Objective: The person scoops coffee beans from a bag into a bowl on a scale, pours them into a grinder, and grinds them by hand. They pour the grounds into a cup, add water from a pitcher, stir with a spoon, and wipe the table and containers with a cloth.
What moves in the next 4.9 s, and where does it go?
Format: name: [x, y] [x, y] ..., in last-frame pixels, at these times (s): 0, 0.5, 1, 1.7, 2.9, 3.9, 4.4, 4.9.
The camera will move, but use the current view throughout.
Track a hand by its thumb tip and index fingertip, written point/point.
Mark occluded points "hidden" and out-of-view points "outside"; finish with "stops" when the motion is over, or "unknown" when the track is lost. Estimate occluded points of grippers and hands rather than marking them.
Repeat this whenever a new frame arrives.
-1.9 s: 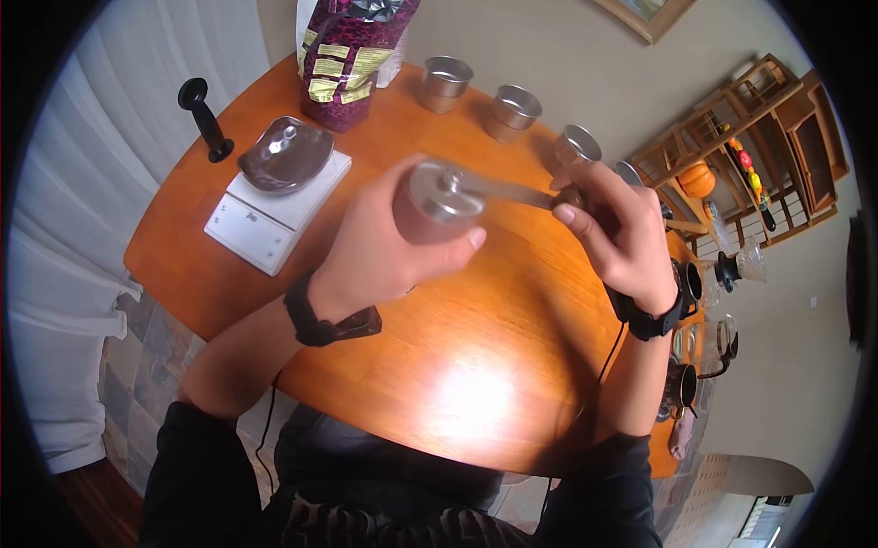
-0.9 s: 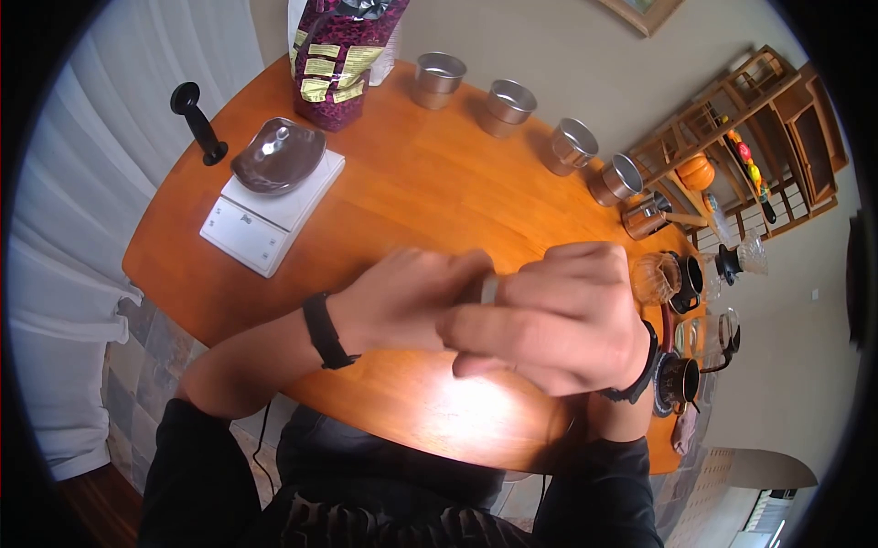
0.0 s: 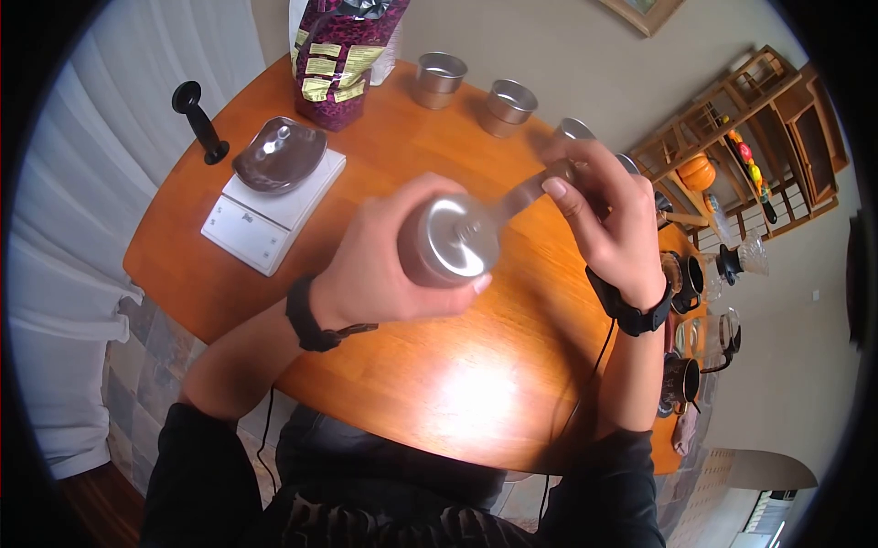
steel hand-crank coffee grinder with brown grip: [444, 242] [411, 190] [411, 191] [448, 238] [472, 323] [438, 231] [401, 176] [433, 212]
left hand: [473, 278]/[463, 203] [454, 212]/[438, 182] [454, 213]/[440, 186] [471, 267]/[461, 219] [482, 358]/[499, 287] [465, 282]/[467, 207] [439, 197]/[430, 163] [465, 236]/[445, 193]
right hand: [550, 182]/[554, 155] [559, 212]/[560, 192] [555, 238]/[560, 210] [457, 377]/[460, 321] [540, 194]/[546, 163] [571, 194]/[567, 175] [542, 245]/[545, 224] [481, 356]/[484, 314]

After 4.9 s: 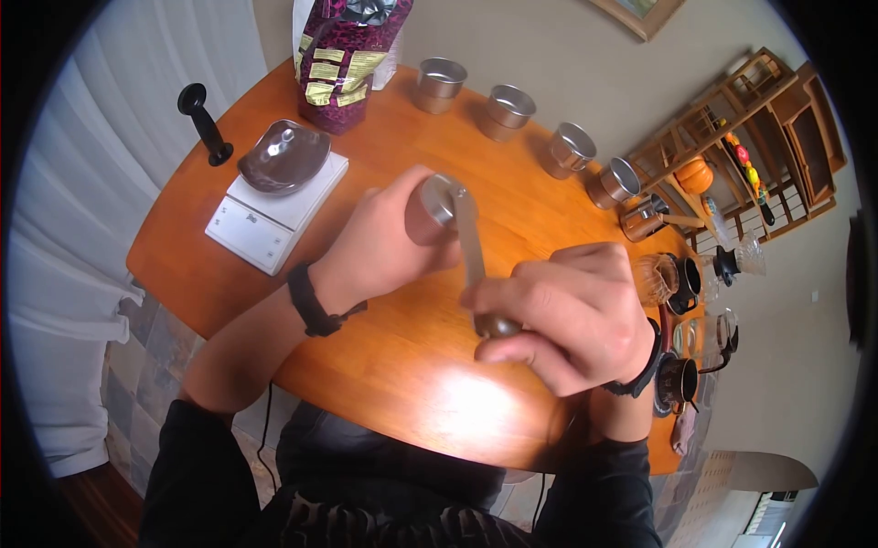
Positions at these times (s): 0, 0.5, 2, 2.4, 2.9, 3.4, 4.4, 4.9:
steel hand-crank coffee grinder with brown grip: [434, 212] [453, 248] [422, 209] [414, 190] [418, 193] [452, 244] [471, 312] [462, 294]
left hand: [465, 236]/[446, 194] [467, 271]/[462, 220] [460, 242]/[445, 188] [450, 207]/[440, 177] [451, 214]/[437, 181] [480, 282]/[468, 226] [476, 338]/[488, 271] [471, 334]/[484, 251]
right hand: [480, 348]/[483, 307] [445, 392]/[440, 341] [559, 214]/[559, 189] [523, 273]/[523, 239] [503, 309]/[501, 264] [472, 399]/[464, 348] [543, 192]/[545, 161] [552, 192]/[556, 165]

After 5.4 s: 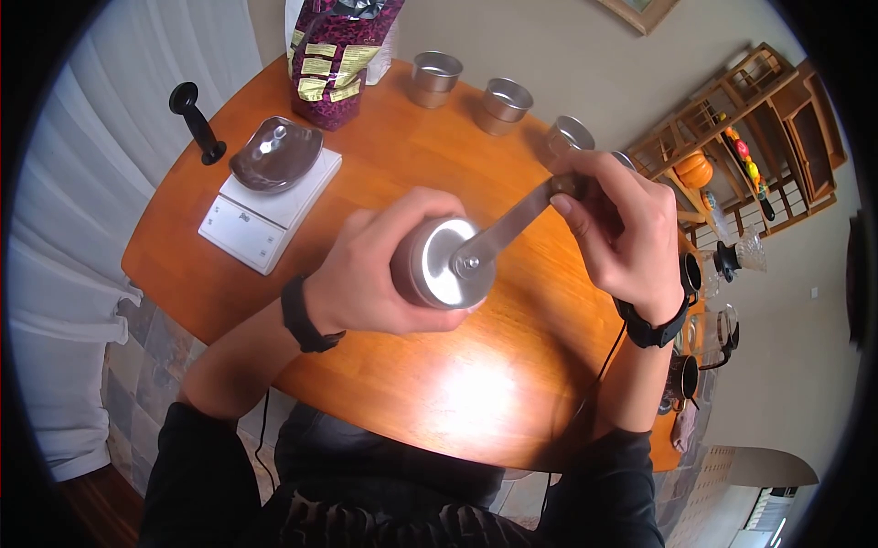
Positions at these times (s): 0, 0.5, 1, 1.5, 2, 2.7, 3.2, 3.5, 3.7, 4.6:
steel hand-crank coffee grinder with brown grip: [440, 263] [425, 237] [395, 192] [438, 238] [447, 260] [469, 325] [395, 188] [393, 182] [393, 182] [414, 200]
left hand: [462, 304]/[459, 218] [452, 275]/[443, 194] [442, 217]/[424, 169] [465, 265]/[452, 207] [469, 293]/[462, 227] [478, 340]/[476, 287] [439, 214]/[416, 159] [437, 202]/[415, 157] [435, 204]/[413, 158] [448, 224]/[424, 180]
right hand: [563, 196]/[566, 175] [566, 215]/[567, 197] [542, 278]/[546, 250] [450, 396]/[438, 361] [429, 401]/[403, 381] [531, 208]/[530, 171] [537, 219]/[542, 190] [526, 269]/[528, 232] [522, 270]/[526, 233] [471, 364]/[468, 297]

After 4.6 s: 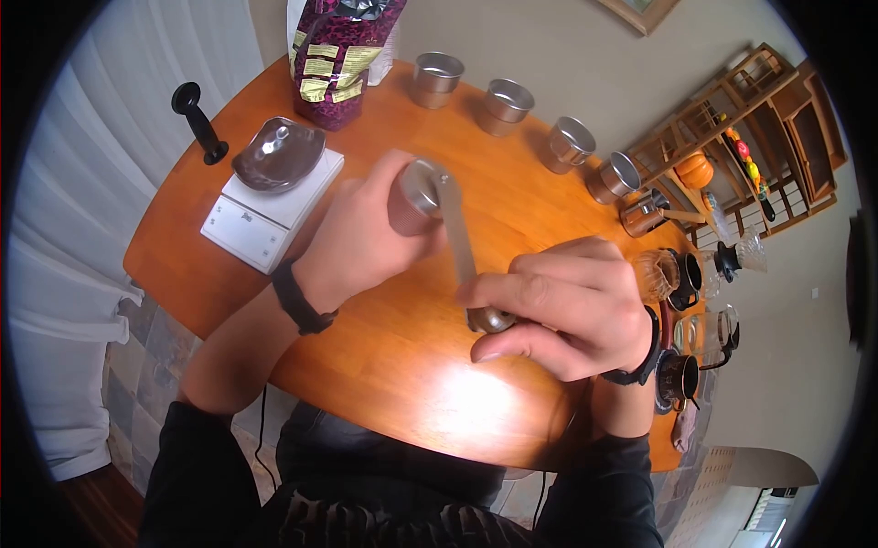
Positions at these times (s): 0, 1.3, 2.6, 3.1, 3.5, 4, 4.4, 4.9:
steel hand-crank coffee grinder with brown grip: [417, 200] [470, 318] [437, 257] [397, 196] [394, 192] [404, 194] [448, 254] [464, 324]
left hand: [450, 224]/[427, 181] [470, 330]/[471, 288] [464, 295]/[455, 211] [442, 222]/[420, 172] [444, 216]/[419, 172] [446, 218]/[422, 171] [463, 281]/[459, 226] [465, 332]/[464, 297]
right hand: [473, 362]/[471, 296] [474, 289]/[482, 234] [546, 190]/[552, 172] [543, 225]/[549, 200] [529, 251]/[541, 222] [474, 359]/[490, 297] [447, 381]/[429, 367] [475, 315]/[490, 291]

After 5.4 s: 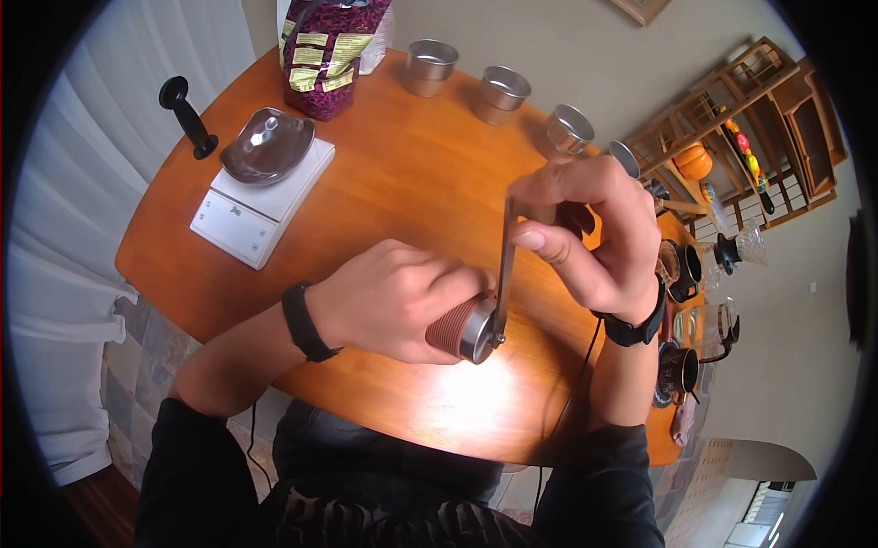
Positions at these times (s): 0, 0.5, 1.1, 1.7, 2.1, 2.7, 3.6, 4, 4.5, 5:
steel hand-crank coffee grinder with brown grip: [462, 329] [442, 287] [387, 183] [402, 184] [421, 210] [454, 283] [454, 310] [433, 255] [391, 184] [393, 179]
left hand: [466, 341]/[472, 290] [458, 331]/[466, 241] [437, 214]/[413, 158] [441, 211]/[415, 169] [456, 239]/[433, 191] [461, 311]/[451, 263] [466, 338]/[475, 260] [452, 295]/[450, 208] [434, 211]/[410, 152] [432, 204]/[421, 161]
right hand: [513, 226]/[527, 190] [543, 179]/[555, 157] [552, 214]/[555, 196] [461, 341]/[476, 294] [445, 368]/[460, 319] [421, 383]/[444, 328] [530, 172]/[548, 147] [533, 166]/[553, 148] [536, 188]/[552, 176] [466, 315]/[494, 262]

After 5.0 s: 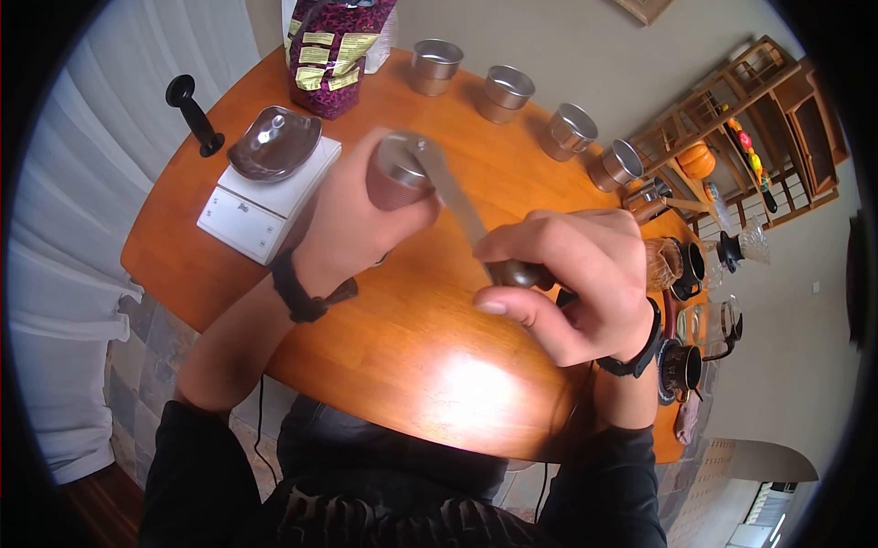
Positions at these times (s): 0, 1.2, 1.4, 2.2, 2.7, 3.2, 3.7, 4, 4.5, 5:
steel hand-crank coffee grinder with brown grip: [401, 174] [458, 272] [459, 298] [458, 304] [415, 219] [403, 193] [400, 186] [398, 179] [448, 239] [472, 326]
left hand: [439, 199]/[427, 157] [451, 286]/[468, 245] [469, 320]/[468, 275] [465, 336]/[484, 256] [443, 263]/[438, 177] [449, 227]/[429, 169] [446, 218]/[425, 167] [445, 208]/[424, 162] [467, 269]/[459, 209] [473, 336]/[484, 284]
right hand: [472, 306]/[500, 254] [446, 373]/[423, 360] [451, 363]/[421, 352] [545, 188]/[558, 165] [562, 208]/[573, 188] [561, 233]/[571, 214] [554, 244]/[565, 225] [539, 263]/[557, 241] [434, 395]/[440, 344] [463, 301]/[473, 248]

